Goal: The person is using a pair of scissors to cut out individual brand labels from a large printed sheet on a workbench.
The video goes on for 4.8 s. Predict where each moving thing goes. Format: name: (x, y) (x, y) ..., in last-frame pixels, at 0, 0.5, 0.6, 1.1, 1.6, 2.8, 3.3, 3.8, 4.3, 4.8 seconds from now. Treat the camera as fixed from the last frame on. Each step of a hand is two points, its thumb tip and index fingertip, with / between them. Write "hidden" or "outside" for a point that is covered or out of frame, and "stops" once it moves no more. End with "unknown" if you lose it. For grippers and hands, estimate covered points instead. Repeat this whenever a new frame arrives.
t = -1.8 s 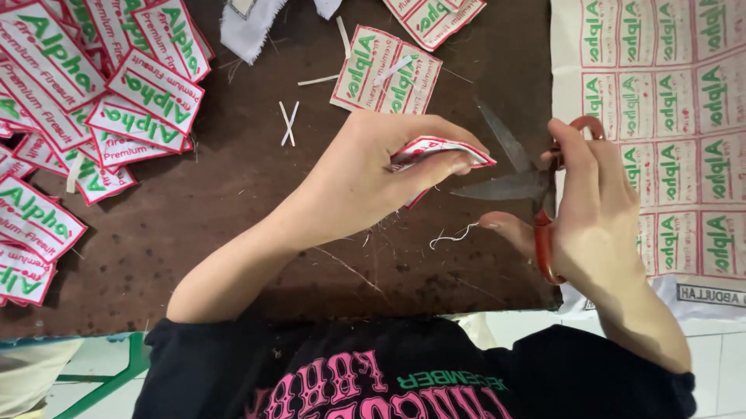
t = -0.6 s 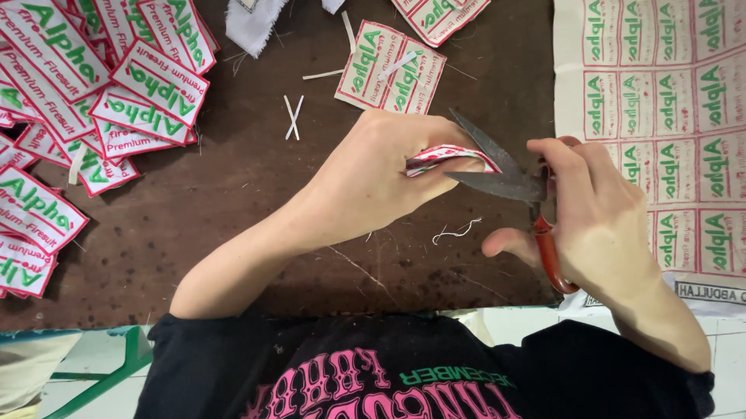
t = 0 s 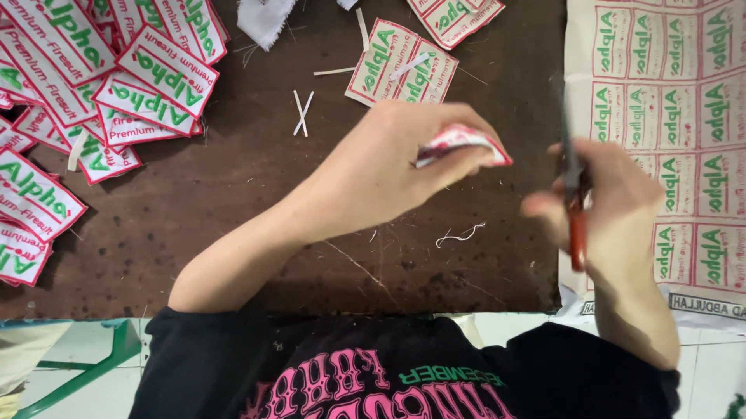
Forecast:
red-handled scissors: (572, 180) (559, 133) (559, 135) (560, 126) (557, 127) (557, 129) (558, 130) (558, 129) (542, 198) (546, 218)
Alpha fabric label: (462, 145) (329, 71) (304, 56) (220, 36) (115, 12) (115, 12) (115, 12) (115, 12) (115, 12) hidden
Alpha fabric label: (424, 74) (424, 74) (424, 74) (424, 74) (424, 74) (424, 74) (429, 85) (460, 106) (434, 261) (401, 251)
Alpha fabric label: (381, 61) (381, 61) (381, 61) (381, 61) (381, 61) (381, 61) (388, 52) (476, 38) (471, 203) (465, 204)
left hand: (494, 155)/(500, 150) (345, 25)/(329, 26) (322, 17)/(308, 19) unknown
right hand: (526, 206)/(559, 153) (534, 130)/(576, 118) (535, 131)/(576, 119) (532, 125)/(574, 114) (533, 127)/(573, 114) (533, 131)/(576, 116) (531, 131)/(576, 118) (531, 133)/(577, 120) (509, 210)/(498, 176) (495, 216)/(503, 193)

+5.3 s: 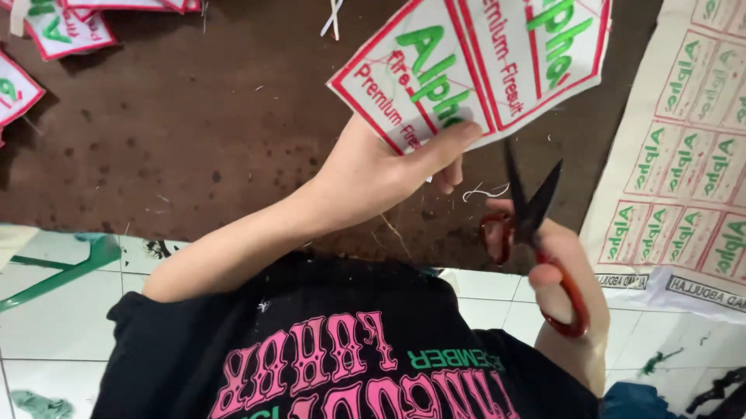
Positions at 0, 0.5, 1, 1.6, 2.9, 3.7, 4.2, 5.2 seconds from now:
red-handled scissors: (528, 227) (495, 199) (488, 200) (485, 201) (486, 203) (470, 206) (474, 189) (562, 189)
Alpha fabric label: (414, 81) (419, 96) (421, 102) (432, 114) (439, 137) (432, 160) (433, 173) (470, 206)
Alpha fabric label: (536, 47) (508, 58) (509, 67) (527, 79) (536, 102) (505, 85) (495, 84) (403, 66)
left hand: (472, 133)/(464, 155) (465, 129)/(459, 133) (460, 137)/(456, 140) (469, 153)/(459, 162) (467, 139)/(475, 138) (461, 117)/(440, 130) (458, 132)/(436, 144) (415, 224)/(467, 189)
right hand: (553, 274)/(488, 205) (510, 239)/(452, 191) (506, 238)/(456, 211) (505, 240)/(453, 216) (491, 249)/(458, 227) (480, 250)/(450, 228) (476, 240)/(432, 200) (497, 196)/(499, 160)

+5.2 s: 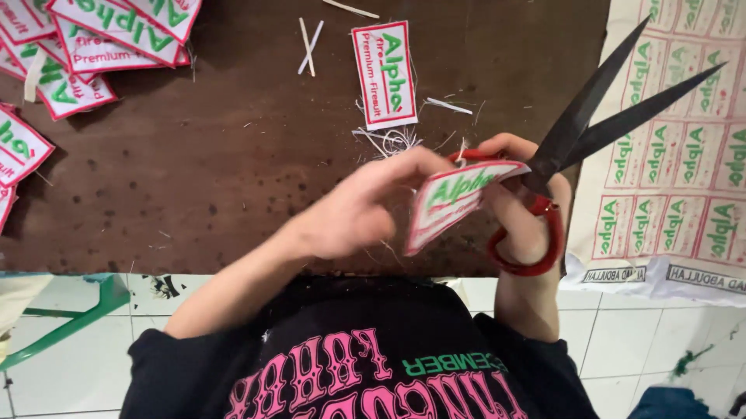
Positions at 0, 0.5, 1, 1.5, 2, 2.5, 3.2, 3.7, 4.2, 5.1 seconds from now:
red-handled scissors: (541, 175) (517, 185) (496, 201) (479, 211) (470, 207) (466, 201) (467, 196) (471, 203) (476, 193) (501, 185)
Alpha fabric label: (457, 198) (432, 143) (419, 161) (399, 174) (385, 177) (382, 171) (394, 173) (401, 191) (408, 189) (407, 111)
left hand: (400, 216)/(448, 181) (428, 142)/(442, 159) (403, 166)/(433, 174) (425, 144)/(372, 156) (415, 150)/(366, 169) (419, 142)/(358, 150) (425, 136)/(370, 155) (431, 153)/(379, 166) (438, 152)/(391, 171) (437, 128)/(458, 109)
right hand: (479, 185)/(480, 151) (525, 221)/(478, 162) (513, 242)/(459, 200) (499, 255)/(449, 221) (496, 254)/(438, 213) (486, 244)/(448, 219) (482, 243)/(467, 226) (475, 241)/(441, 206) (484, 231)/(449, 208) (491, 217)/(477, 143)

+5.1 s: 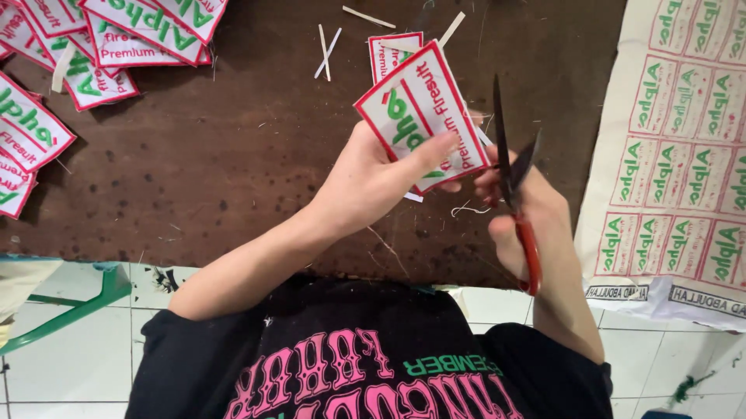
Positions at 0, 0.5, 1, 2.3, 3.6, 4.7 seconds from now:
red-handled scissors: (511, 196) (539, 202) (541, 204) (537, 207) (530, 200) (517, 194)
Alpha fabric label: (424, 119) (426, 138) (422, 148) (418, 152) (414, 148) (400, 151)
left hand: (452, 136)/(473, 119) (467, 160)/(476, 154) (463, 164)/(479, 160) (461, 167)/(469, 162) (455, 162)/(464, 156) (446, 164)/(454, 157)
right hand: (500, 226)/(488, 154) (478, 255)/(551, 154) (475, 259)/(555, 159) (478, 270)/(545, 163) (466, 261)/(536, 161) (460, 249)/(520, 172)

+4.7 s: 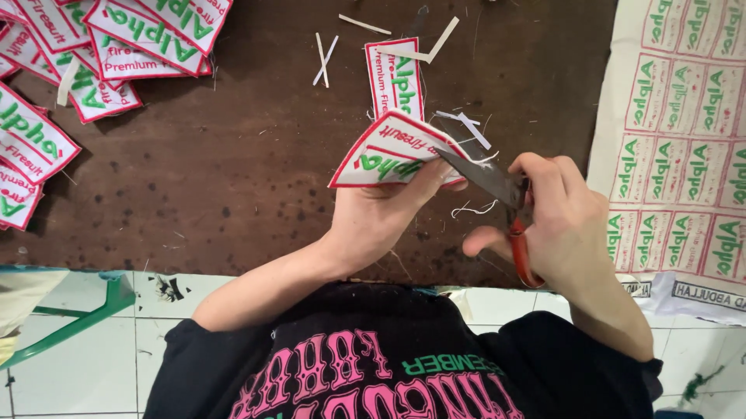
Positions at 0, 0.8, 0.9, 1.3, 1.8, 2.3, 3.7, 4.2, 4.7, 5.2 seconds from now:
red-handled scissors: (513, 193) (511, 193) (509, 190) (497, 186) (491, 183) (494, 187) (482, 185) (483, 183) (478, 182) (473, 185)
Alpha fabric label: (396, 154) (399, 147) (398, 146) (395, 145) (400, 151) (394, 144) (408, 165) (410, 160) (415, 169) (399, 162)
left hand: (442, 166)/(449, 158) (440, 165)/(447, 152) (439, 162)/(448, 151) (437, 157)/(441, 153) (442, 165)/(446, 156) (427, 144)/(428, 137) (428, 167)/(430, 147) (430, 150)/(428, 149) (426, 161)/(428, 162) (416, 153)/(413, 150)
right hand: (459, 249)/(516, 172) (453, 243)/(514, 171) (451, 245)/(512, 164) (446, 240)/(499, 164) (441, 236)/(493, 159) (443, 249)/(495, 148) (430, 244)/(480, 158) (429, 248)/(484, 145) (424, 241)/(477, 148) (430, 250)/(472, 152)

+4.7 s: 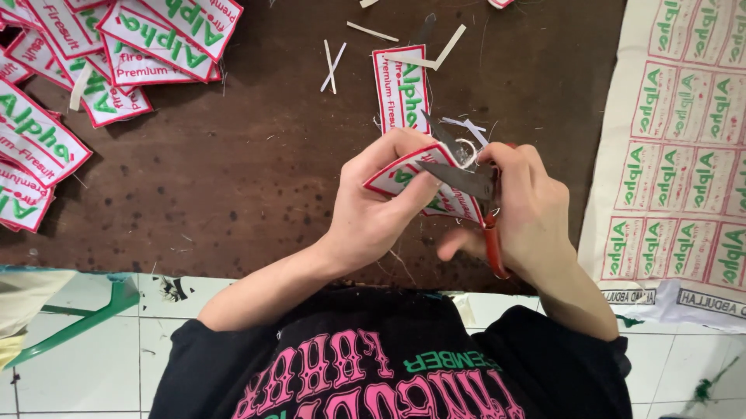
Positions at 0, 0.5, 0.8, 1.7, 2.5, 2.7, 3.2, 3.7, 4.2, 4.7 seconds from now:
red-handled scissors: (485, 190) (480, 193) (484, 197) (475, 194) (539, 177) (541, 158) (542, 150) (544, 151) (542, 146) (596, 128)
Alpha fabric label: (424, 178) (408, 171) (411, 179) (417, 186) (381, 146) (274, 73) outside stops
Alpha fabric label: (402, 92) (402, 92) (402, 92) (402, 92) (402, 92) (402, 92) (407, 93) (440, 90) (453, 170) (474, 134)
left hand: (435, 170)/(437, 171) (425, 163)/(423, 159) (429, 169)/(426, 167) (432, 174)/(420, 183) (370, 127)/(389, 98) (290, 68)/(309, 45) (410, 101)/(359, 73) (430, 101)/(427, 81) (468, 166)/(467, 157) (437, 209)/(451, 160)
right hand: (430, 247)/(485, 156) (437, 257)/(480, 159) (427, 245)/(485, 171) (437, 243)/(471, 173) (605, 185)/(486, 186) (584, 140)/(497, 165) (588, 132)/(501, 153) (582, 134)/(504, 154) (497, 169)/(498, 121) (546, 146)/(548, 116)

